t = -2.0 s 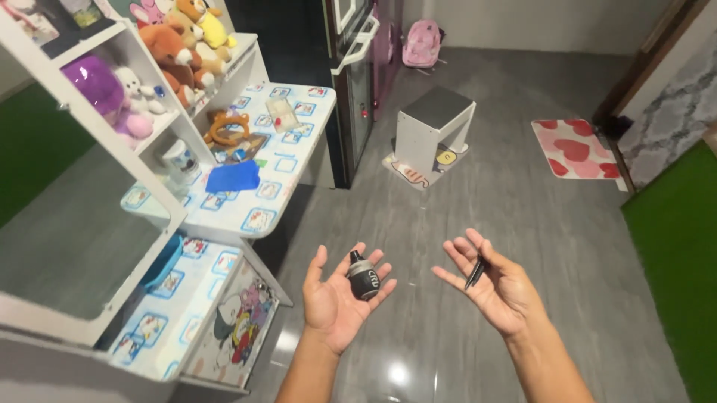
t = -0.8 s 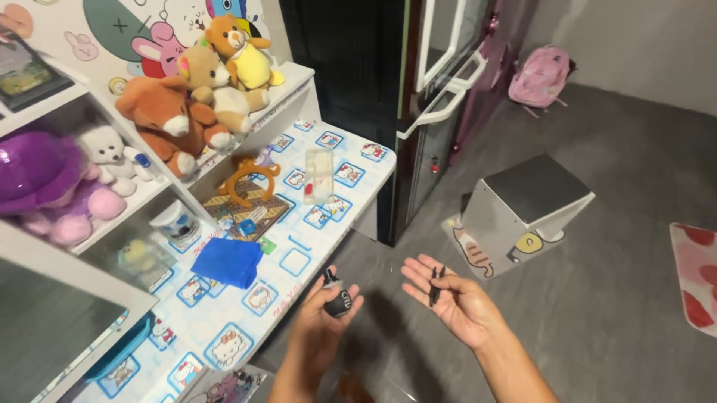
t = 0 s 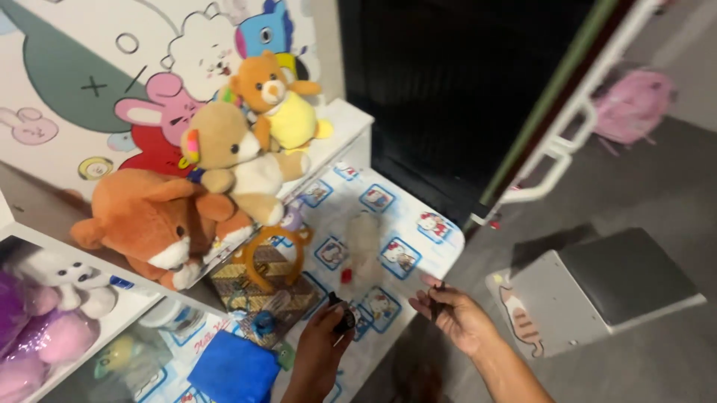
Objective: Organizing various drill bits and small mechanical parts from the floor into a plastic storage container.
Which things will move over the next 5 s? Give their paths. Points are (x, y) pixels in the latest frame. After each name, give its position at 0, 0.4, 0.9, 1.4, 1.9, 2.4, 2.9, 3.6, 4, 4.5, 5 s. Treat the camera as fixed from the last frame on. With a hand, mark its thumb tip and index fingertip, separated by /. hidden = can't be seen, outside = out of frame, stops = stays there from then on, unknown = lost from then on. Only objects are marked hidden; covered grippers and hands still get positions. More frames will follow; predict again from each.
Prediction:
black drill chuck: (342, 317) (308, 294) (315, 287) (319, 269) (318, 268) (319, 269) (316, 269) (318, 272) (318, 272) (318, 272) hidden
black screwdriver bit: (434, 302) (382, 270) (333, 258) (331, 258) (331, 255) (330, 256) (333, 253) hidden hidden hidden hidden
left hand: (335, 311)/(341, 305) (317, 295)/(305, 292) (323, 282)/(307, 281) (331, 266)/(302, 267) (333, 263)/(298, 269) (336, 263)/(301, 269) (320, 268)/(297, 277) (295, 309)/(257, 326) (279, 367)/(227, 402) outside outside
right hand: (432, 291)/(422, 281) (371, 259)/(363, 254) (334, 261)/(323, 257) (331, 267)/(323, 255) (329, 262)/(324, 252) (330, 261)/(325, 250) (331, 238)/(327, 227) (321, 240)/(312, 221) (290, 276)/(273, 255) outside outside

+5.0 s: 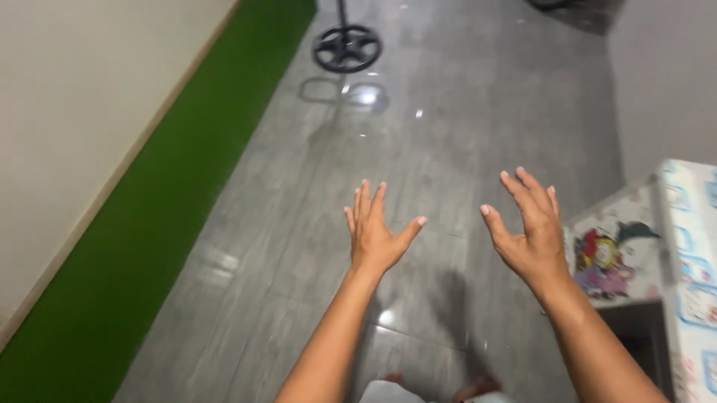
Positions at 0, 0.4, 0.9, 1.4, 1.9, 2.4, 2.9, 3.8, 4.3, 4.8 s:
left hand: (422, 222)/(380, 184) (410, 168)/(369, 133) (479, 56)/(451, 16) (449, 2)/outside outside outside outside outside outside outside
right hand: (486, 212)/(504, 176) (456, 138)/(467, 102) (534, 35)/(549, 4) outside outside outside outside outside outside outside

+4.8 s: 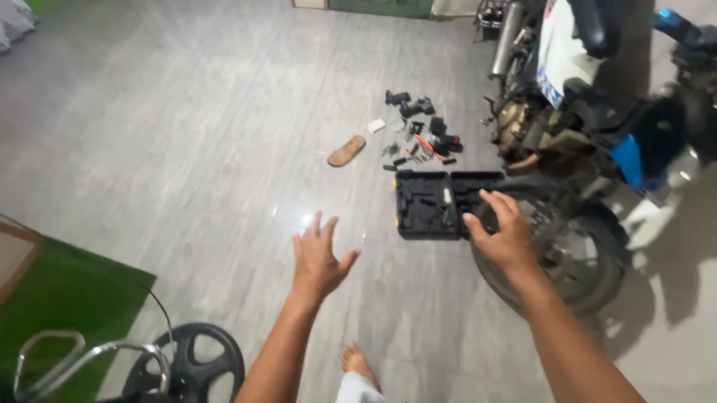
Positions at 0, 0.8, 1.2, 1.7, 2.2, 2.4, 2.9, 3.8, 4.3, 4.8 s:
first pair of dark driver bits: hidden hidden (387, 153) (387, 153) (387, 153) (387, 153) (387, 151) (386, 160) (383, 158) (382, 171)
left hand: (357, 254)/(333, 219) (354, 133)/(340, 103) (362, 91)/(349, 55) (365, 95)/(361, 74) (381, 149)/(378, 139) (386, 154)/(384, 146) (385, 153)/(385, 152) (382, 163)/(381, 162) (381, 160)/(379, 159) (374, 167)/(377, 169)
right hand: (469, 218)/(485, 193) (430, 107)/(442, 92) (423, 66)/(432, 54) (408, 77)/(417, 70) (400, 139)/(406, 133) (397, 151)/(402, 145) (398, 156)/(401, 148) (397, 161)/(401, 157) (399, 162)/(400, 158) (406, 153)/(403, 152)

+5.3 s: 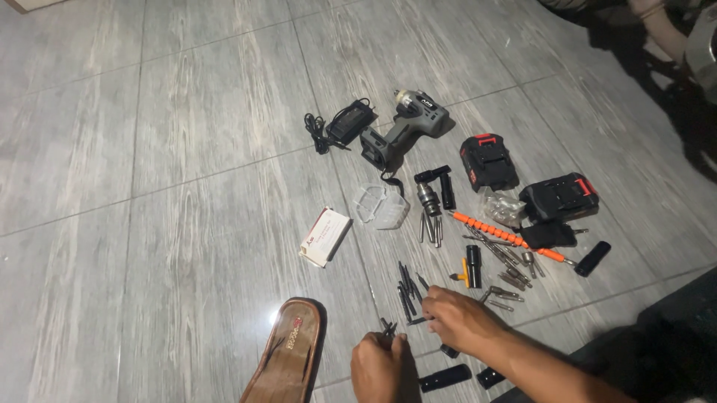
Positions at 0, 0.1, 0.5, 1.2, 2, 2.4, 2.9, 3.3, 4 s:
first pair of dark driver bits: (389, 329) (393, 329) (397, 337) (389, 317) (254, 236) hidden hidden hidden hidden
second pair of dark driver bits: (425, 283) (424, 284) (428, 293) (446, 305) (411, 129) hidden hidden hidden hidden
left hand: (402, 336)/(386, 347) (398, 338)/(389, 345) (400, 345)/(400, 351) (396, 323)/(403, 309) (77, 247)/(271, 171) unknown
right hand: (429, 327)/(430, 318) (432, 324)/(432, 316) (435, 331)/(430, 320) (442, 290)/(425, 284) (642, 69)/(412, 75) unknown

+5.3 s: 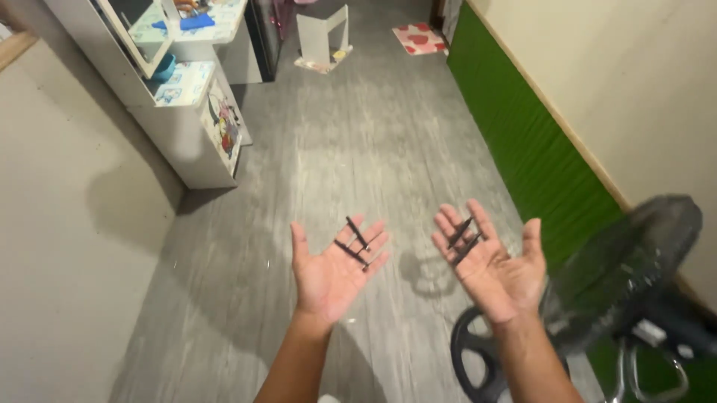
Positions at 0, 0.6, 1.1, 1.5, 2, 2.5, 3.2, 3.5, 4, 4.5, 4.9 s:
first pair of dark driver bits: (355, 244) (318, 141) (338, 83) (341, 44) (313, 16) outside outside outside outside (219, 0) (217, 14)
second pair of dark driver bits: (463, 242) (392, 123) (402, 62) (396, 21) outside outside outside outside outside outside (212, 7)
left hand: (290, 225)/(362, 218) (271, 106)/(323, 117) (302, 52)/(343, 64) (311, 10)/(345, 23) outside outside outside outside outside outside (204, 3)/(209, 4)
right hand: (539, 217)/(469, 200) (435, 100)/(398, 100) (436, 44)/(407, 46) outside/(398, 7) outside outside outside outside outside outside (210, 10)/(210, 12)

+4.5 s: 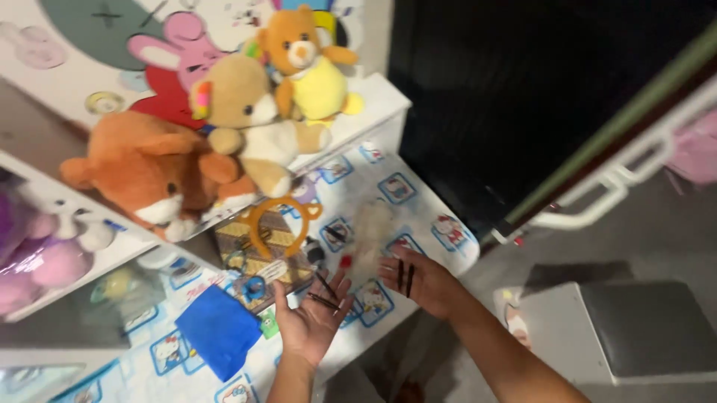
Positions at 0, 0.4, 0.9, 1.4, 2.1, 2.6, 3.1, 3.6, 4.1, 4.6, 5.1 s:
first pair of dark driver bits: (325, 293) (320, 286) (334, 286) (335, 248) (332, 239) (334, 240) (334, 240) hidden hidden hidden hidden
second pair of dark driver bits: (404, 278) (357, 232) (343, 224) (342, 226) (344, 222) (344, 222) hidden hidden hidden hidden hidden
left hand: (274, 282)/(329, 270) (290, 273)/(317, 264) (328, 266)/(331, 263) (334, 240)/(333, 245) (338, 248)/(336, 247) (327, 236)/(322, 235) (280, 307)/(258, 318) outside outside outside unknown
right hand: (408, 250)/(394, 250) (350, 233)/(348, 233) (340, 231)/(338, 222) (344, 229)/(339, 216) (369, 209)/(365, 197) (378, 212)/(375, 203) (330, 215)/(323, 197) (209, 384)/(180, 365) outside outside unknown

